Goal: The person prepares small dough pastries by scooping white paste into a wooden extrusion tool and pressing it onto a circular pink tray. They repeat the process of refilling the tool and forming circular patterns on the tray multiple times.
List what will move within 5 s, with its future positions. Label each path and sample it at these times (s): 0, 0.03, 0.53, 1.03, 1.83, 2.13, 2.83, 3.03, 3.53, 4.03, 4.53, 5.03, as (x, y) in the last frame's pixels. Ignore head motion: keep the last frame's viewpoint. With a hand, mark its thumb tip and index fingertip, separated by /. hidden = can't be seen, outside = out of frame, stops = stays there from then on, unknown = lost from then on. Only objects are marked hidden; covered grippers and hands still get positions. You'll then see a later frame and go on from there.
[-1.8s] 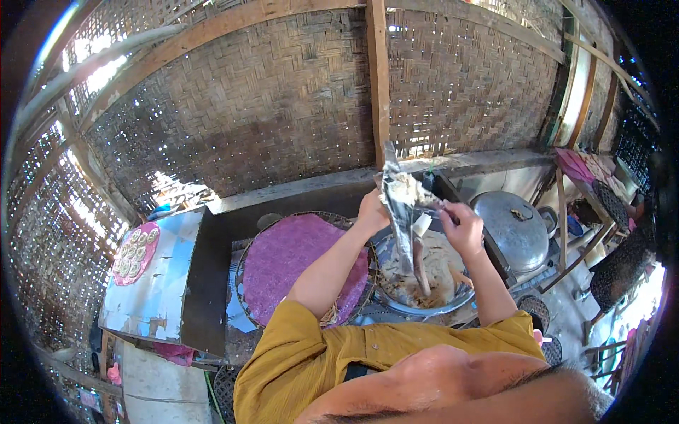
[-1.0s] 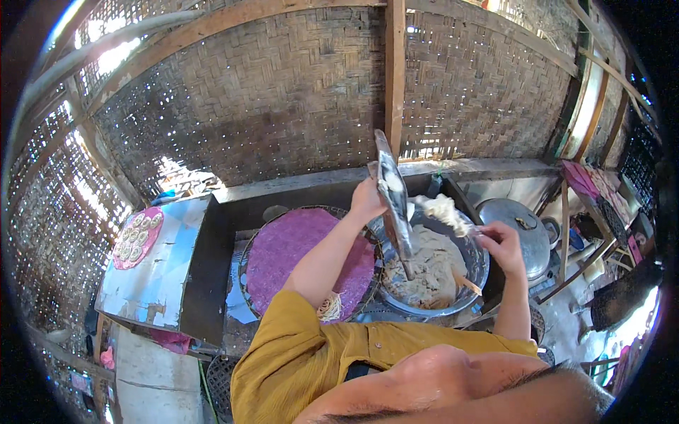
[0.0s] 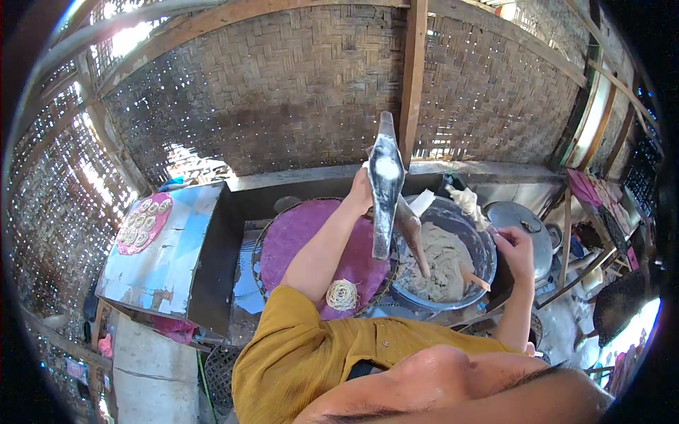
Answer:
dark wooden press handle with metal barrel: (385, 175) (384, 175) (425, 183) (308, 166) (337, 237) (334, 230) (356, 242) (365, 243) (368, 245) (363, 241) (353, 232) (362, 248)
wooden plunger with white piston: (407, 218) (407, 219) (413, 222) (368, 222) (426, 216) (404, 214) (382, 230) (403, 224) (386, 225) (382, 225) (380, 225) (387, 242)
metal dough scoop with wooden handle: (480, 218) (481, 220) (478, 223) (471, 252) hidden hidden hidden hidden hidden hidden hidden hidden
left hand: (387, 168)/(396, 165) (389, 170)/(396, 164) (425, 195)/(423, 177) (327, 184)/(324, 158) (351, 251)/(353, 214) (349, 248)/(348, 222) (368, 261)/(364, 229) (344, 245)/(362, 191) (300, 179)/(318, 171) (290, 176)/(307, 181) (281, 173)/(297, 181) (293, 182)/(309, 193)
right hand: (491, 239)/(491, 232) (496, 238)/(496, 232) (504, 230)/(505, 218) (488, 256)/(493, 252) (424, 239)/(418, 200) (391, 262)/(414, 210) (385, 278)/(396, 215) (423, 284)/(393, 264) (422, 242)/(404, 258) (423, 256)/(412, 253) (425, 262)/(415, 250) (432, 284)/(424, 269)

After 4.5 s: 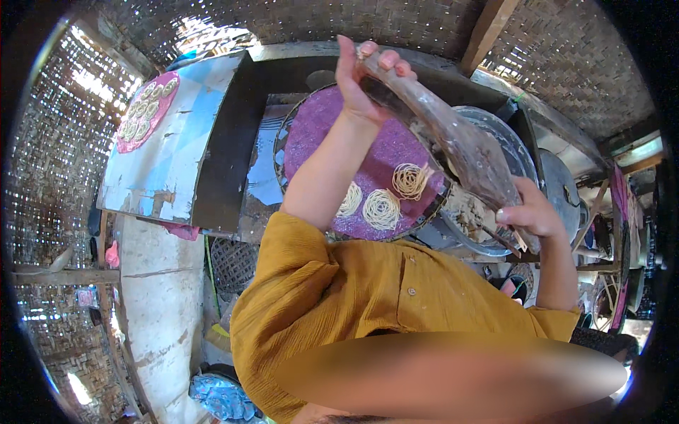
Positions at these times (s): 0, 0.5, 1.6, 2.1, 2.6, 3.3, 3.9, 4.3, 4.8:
dark wooden press handle with metal barrel: (430, 146) (434, 169) (436, 147) (381, 145) (367, 141) (372, 148) (382, 136) (408, 118) (335, 148)
wooden plunger with white piston: (467, 151) (466, 173) (464, 140) (406, 128) (392, 128) (401, 141) (411, 134) (432, 113) (360, 133)
left hand: (338, 40)/(363, 56) (354, 55)/(379, 76) (400, 108)/(397, 102) (286, 53)/(325, 37) (257, 56)/(289, 32) (260, 64)/(301, 43) (400, 138)/(407, 141) (377, 158)/(377, 139) (220, 69)/(265, 39)
right hand: (502, 218)/(484, 188) (494, 241)/(484, 211) (487, 206)/(473, 189) (440, 164)/(431, 183) (432, 174)/(433, 176) (442, 192)/(437, 179) (448, 186)/(443, 174) (457, 163)/(450, 159) (398, 143)/(390, 177)

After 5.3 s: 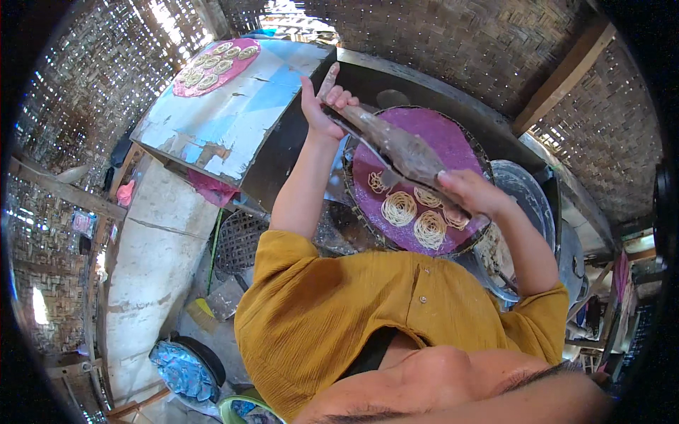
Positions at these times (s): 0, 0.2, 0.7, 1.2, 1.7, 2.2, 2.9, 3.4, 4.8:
dark wooden press handle with metal barrel: (386, 164) (378, 151) (378, 147) (399, 161) (399, 150) (424, 138) (494, 173) (505, 194) (461, 149)
wooden plunger with white piston: (408, 153) (399, 143) (398, 136) (420, 157) (422, 148) (444, 136) (525, 184) (572, 281) (524, 212)
left hand: (298, 78)/(337, 66) (275, 66)/(316, 49) (260, 54)/(301, 41) (306, 70)/(345, 69) (397, 141)/(403, 144) (378, 171)/(377, 151) (480, 177)/(477, 167) (501, 206)/(501, 192) (489, 172)/(488, 143)
right hand: (438, 175)/(436, 197) (432, 165)/(434, 184) (430, 168)/(425, 161) (448, 190)/(443, 188) (449, 182)/(448, 188) (464, 173)/(461, 185) (523, 155)/(537, 136) (595, 259)/(612, 241) (514, 276)/(514, 271)

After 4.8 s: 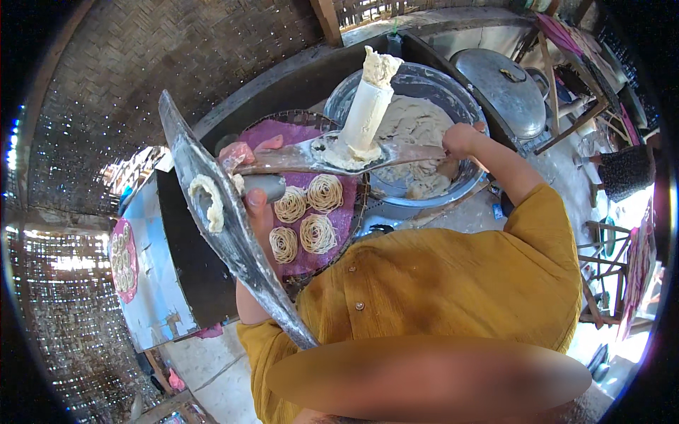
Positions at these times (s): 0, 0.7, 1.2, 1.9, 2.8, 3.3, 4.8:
dark wooden press handle with metal barrel: (217, 210) (224, 201) (252, 144) (210, 199) (256, 138) (376, 89) (364, 84)
wooden plunger with white piston: (348, 152) (350, 152) (347, 111) (334, 136) (335, 115) (407, 125) (381, 130)
metal dough scoop with wooden handle: (451, 151) (432, 171) (449, 136) (437, 149) (441, 142) (487, 59) (466, 52)
left hand: (259, 186)/(242, 157) (270, 182)/(252, 156) (288, 116)/(263, 94) (244, 177)/(225, 135) (296, 118)/(271, 98) (386, 91)/(379, 71) (372, 85)/(362, 73)
right hand: (460, 153)/(456, 149) (443, 168)/(440, 164) (461, 139)/(453, 135) (454, 148)/(450, 144) (452, 143)/(456, 141) (512, 68)/(501, 62) (474, 59)/(478, 48)

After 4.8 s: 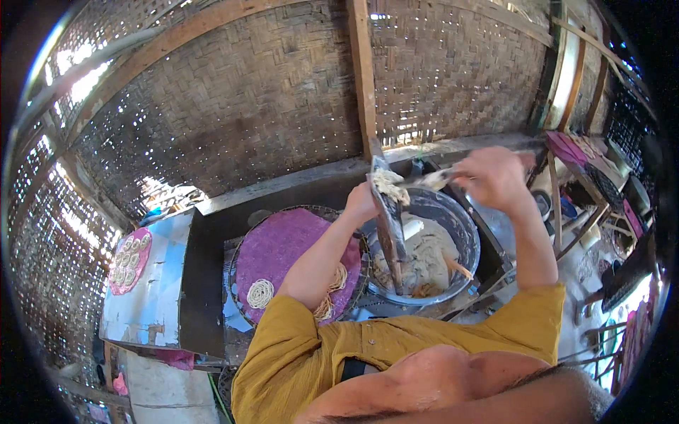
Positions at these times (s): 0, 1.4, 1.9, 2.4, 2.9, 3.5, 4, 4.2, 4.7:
dark wooden press handle with metal barrel: (385, 198) (390, 192) (381, 183) (368, 182) (366, 181) (266, 196) (304, 254) (347, 243) (339, 239)
wooden plunger with white piston: (390, 237) (391, 233) (396, 222) (389, 230) (383, 230) (349, 252) (408, 214) (409, 219) (396, 224)
metal dough scoop with wooden handle: (446, 176) (417, 178) (406, 189) (410, 201) (413, 217) hidden hidden hidden hidden
left hand: (391, 200)/(386, 189) (393, 200)/(386, 184) (384, 183)/(383, 169) (374, 184)/(375, 178) (368, 187)/(369, 183) (295, 214)/(293, 183) (317, 269)/(317, 240) (360, 258)/(361, 237) (345, 259)/(343, 242)
right hand: (461, 182)/(464, 174) (419, 192)/(425, 184) (414, 197)/(415, 196) (426, 212)/(433, 203) (428, 224)/(432, 216) (398, 234)/(336, 261) (416, 213)/(399, 203) (386, 248)/(433, 194) (387, 270)/(405, 195)

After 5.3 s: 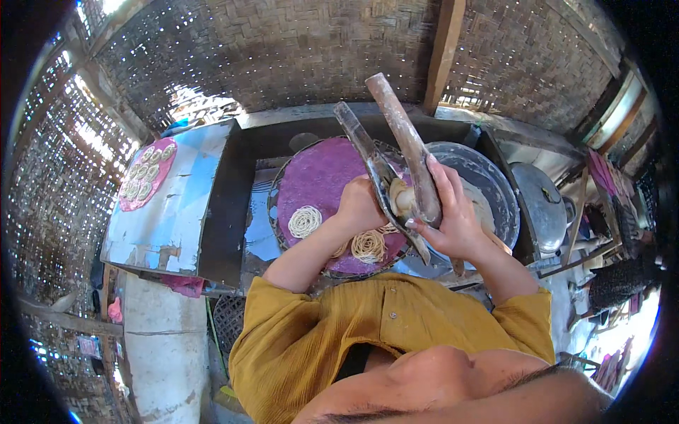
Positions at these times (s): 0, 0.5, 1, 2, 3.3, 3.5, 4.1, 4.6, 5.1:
dark wooden press handle with metal barrel: (384, 185) (344, 204) (336, 176) (316, 156) (340, 160) (351, 148) (420, 151) (381, 200) (373, 205)
wooden plunger with white piston: (420, 180) (403, 160) (356, 148) (336, 141) (357, 149) (371, 136) (446, 140) (410, 179) (390, 182)
round woven tray with pink liner: (343, 206) (343, 206) (343, 206) (343, 206) (343, 206) (343, 206) (348, 206) (329, 202) (329, 202)
left hand: (399, 206)/(398, 185) (267, 147)/(303, 59) (258, 114)/(273, 103) (219, 119)/(239, 118) (342, 168)/(349, 176) (338, 189)/(324, 172) (296, 258)/(258, 239) (270, 119)/(318, 107) (281, 125)/(317, 107)
right hand: (415, 224)/(430, 159) (455, 200)/(392, 217) (397, 166)/(378, 183) (389, 170)/(379, 166) (396, 191)/(387, 184) (405, 181)/(394, 178) (467, 190)/(447, 186) (452, 236)/(427, 229) (430, 208)/(418, 224)

